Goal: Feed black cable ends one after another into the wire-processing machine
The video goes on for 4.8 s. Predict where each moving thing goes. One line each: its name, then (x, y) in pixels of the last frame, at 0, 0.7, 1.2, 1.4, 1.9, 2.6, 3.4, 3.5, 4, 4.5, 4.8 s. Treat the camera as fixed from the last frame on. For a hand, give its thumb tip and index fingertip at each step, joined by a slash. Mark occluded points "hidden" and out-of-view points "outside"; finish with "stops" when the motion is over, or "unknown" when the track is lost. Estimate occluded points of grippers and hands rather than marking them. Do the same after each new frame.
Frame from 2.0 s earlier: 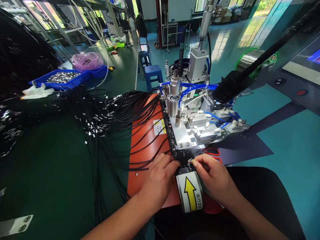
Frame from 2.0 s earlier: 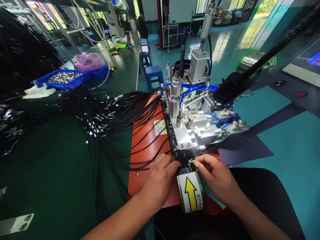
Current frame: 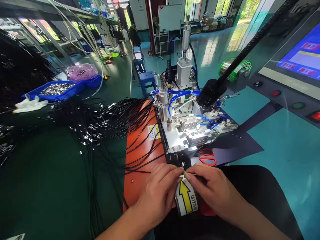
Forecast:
left hand: (178, 181)/(185, 172) (178, 176)/(181, 172) (178, 176)/(180, 177) (177, 176)/(180, 176) (176, 175)/(178, 178) (176, 174)/(177, 179) (176, 174)/(177, 179) (176, 174)/(177, 178) (177, 176)/(178, 179) stops
right hand: (186, 175)/(186, 185) (196, 176)/(193, 166) (195, 176)/(191, 166) (196, 176)/(191, 166) (195, 179)/(190, 169) (195, 181)/(188, 169) (194, 182)/(188, 172) (191, 177)/(189, 174) (187, 174)/(185, 175) (194, 162)/(195, 169) (189, 163)/(191, 172)

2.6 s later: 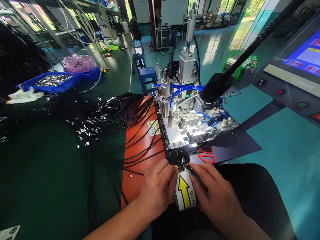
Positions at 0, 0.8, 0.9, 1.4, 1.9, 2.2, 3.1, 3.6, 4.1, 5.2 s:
black cable with stripped end: (181, 167) (180, 167) (180, 167) (181, 168) (181, 168) (181, 167) (180, 165) (181, 161) stops
left hand: (176, 170)/(176, 175) (176, 170)/(176, 175) (176, 170)/(176, 174) (177, 172)/(177, 175) (176, 172)/(178, 175) (177, 173)/(179, 175) (176, 171)/(179, 169) (170, 168)/(180, 162) stops
right hand: (194, 178)/(188, 165) (194, 179)/(188, 168) (191, 174)/(188, 170) (187, 171)/(184, 171) (194, 158)/(194, 166) (189, 160)/(190, 169) (188, 158)/(188, 166) (187, 155)/(187, 163) stops

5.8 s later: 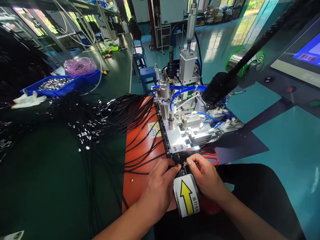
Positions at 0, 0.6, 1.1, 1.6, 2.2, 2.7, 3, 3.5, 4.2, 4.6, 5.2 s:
black cable with stripped end: (182, 165) (183, 165) (183, 165) (183, 165) (183, 165) (181, 165) (181, 166) (146, 160) stops
black cable with stripped end: hidden hidden hidden hidden hidden hidden hidden hidden (183, 176) (187, 172) (183, 169)
left hand: (175, 171)/(182, 168) (175, 174)/(183, 168) (175, 174)/(183, 168) (176, 173)/(183, 169) (177, 173)/(183, 168) (172, 172)/(178, 170) (170, 173)/(176, 171) (174, 179)/(181, 173) (182, 182)/(188, 174) (182, 179)/(186, 174) (182, 176)/(183, 178)
right hand: (187, 159)/(189, 167) (188, 164)/(191, 171) (189, 163)/(191, 170) (189, 159)/(184, 160) (190, 161)/(188, 165) (188, 160)/(189, 167) (196, 168)/(193, 173) outside (187, 180)/(185, 182) (202, 179)/(201, 168) (203, 181)/(199, 165)

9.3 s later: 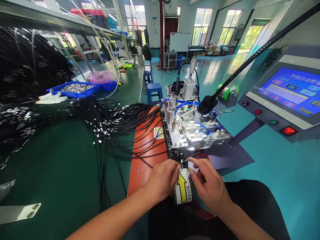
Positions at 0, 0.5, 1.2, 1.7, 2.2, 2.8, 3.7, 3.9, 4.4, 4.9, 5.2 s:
left hand: (178, 167)/(178, 172) (178, 166)/(178, 172) (179, 167)/(179, 170) (179, 166)/(175, 175) (179, 167)/(178, 175) (179, 168)/(181, 167) (170, 163)/(175, 163) stops
right hand: (193, 170)/(188, 160) (194, 169)/(189, 158) (189, 162)/(187, 164) (185, 167)/(181, 167) (189, 156)/(188, 163) (187, 158)/(188, 166) (184, 156)/(185, 163) stops

